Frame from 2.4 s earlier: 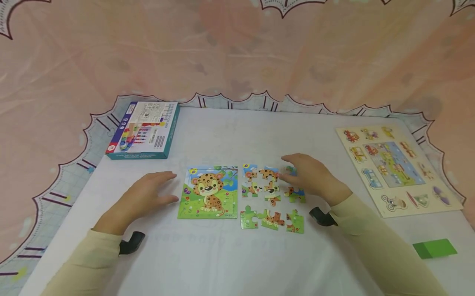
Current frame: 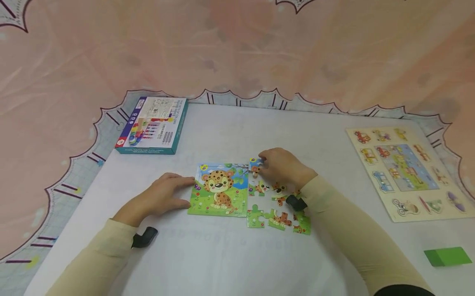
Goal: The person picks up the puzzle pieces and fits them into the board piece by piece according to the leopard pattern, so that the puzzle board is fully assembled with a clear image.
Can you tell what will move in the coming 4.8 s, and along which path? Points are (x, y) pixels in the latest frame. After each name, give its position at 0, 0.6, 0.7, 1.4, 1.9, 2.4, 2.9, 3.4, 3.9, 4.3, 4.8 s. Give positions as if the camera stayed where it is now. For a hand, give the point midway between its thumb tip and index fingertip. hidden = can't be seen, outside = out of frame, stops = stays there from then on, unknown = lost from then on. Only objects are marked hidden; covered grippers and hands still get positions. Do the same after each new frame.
blue corner puzzle piece with yellow badge and leopard ear: (256, 165) (243, 170) (238, 170) (221, 173) (210, 172) (208, 172) stops
right hand: (254, 162) (241, 165) (236, 167) (221, 174) (216, 174) (215, 175) (210, 172) (207, 170) stops

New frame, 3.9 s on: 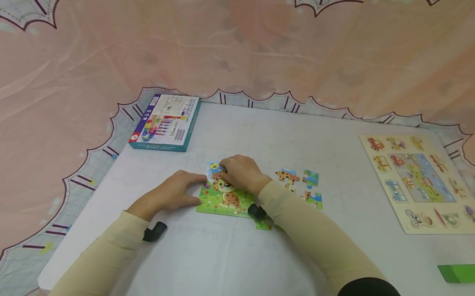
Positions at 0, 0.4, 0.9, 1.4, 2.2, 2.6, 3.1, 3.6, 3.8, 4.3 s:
right hand: (215, 168) (214, 169) (216, 169) (234, 168) (265, 171) (275, 172) (282, 173) stops

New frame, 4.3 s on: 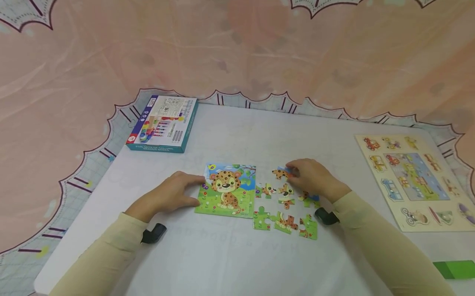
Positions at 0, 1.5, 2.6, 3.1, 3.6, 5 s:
puzzle piece with spotted leopard forehead: (282, 173) (265, 171) (243, 172) (236, 172) (231, 173) (228, 171)
right hand: (282, 172) (265, 170) (243, 170) (237, 170) (233, 171) (230, 177)

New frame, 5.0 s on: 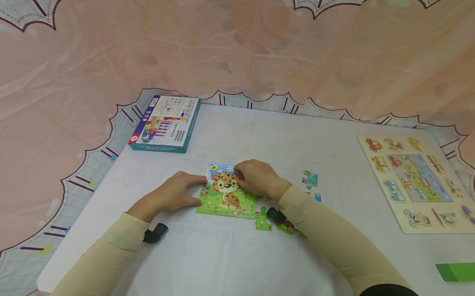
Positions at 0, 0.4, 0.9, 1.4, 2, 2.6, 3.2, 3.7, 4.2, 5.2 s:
right hand: (232, 178) (229, 174) (229, 174) (230, 175) (228, 173) (226, 173) (226, 173) (226, 173) (227, 172) (261, 167)

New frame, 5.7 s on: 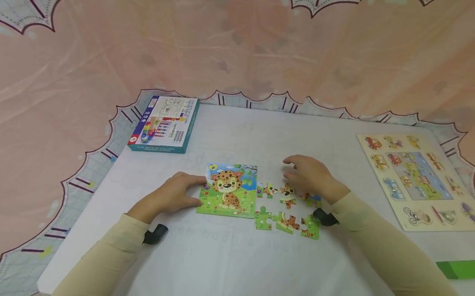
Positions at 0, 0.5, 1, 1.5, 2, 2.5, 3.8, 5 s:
blue corner puzzle piece with green leaves: (309, 177) (309, 177) (309, 176) (309, 177) (309, 177) (309, 176) (279, 175) (253, 173)
right hand: (279, 168) (295, 172) (304, 176) (307, 177) (308, 178) (308, 177) (279, 175) (252, 175)

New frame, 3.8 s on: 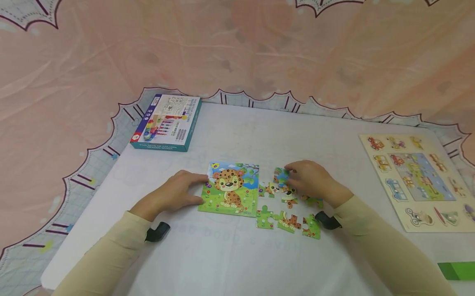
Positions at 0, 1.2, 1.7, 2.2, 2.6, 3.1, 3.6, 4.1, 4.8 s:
blue corner puzzle piece with green leaves: (281, 175) (255, 173) (251, 172) stops
right hand: (281, 174) (254, 174) (250, 173) (247, 172) (246, 172) stops

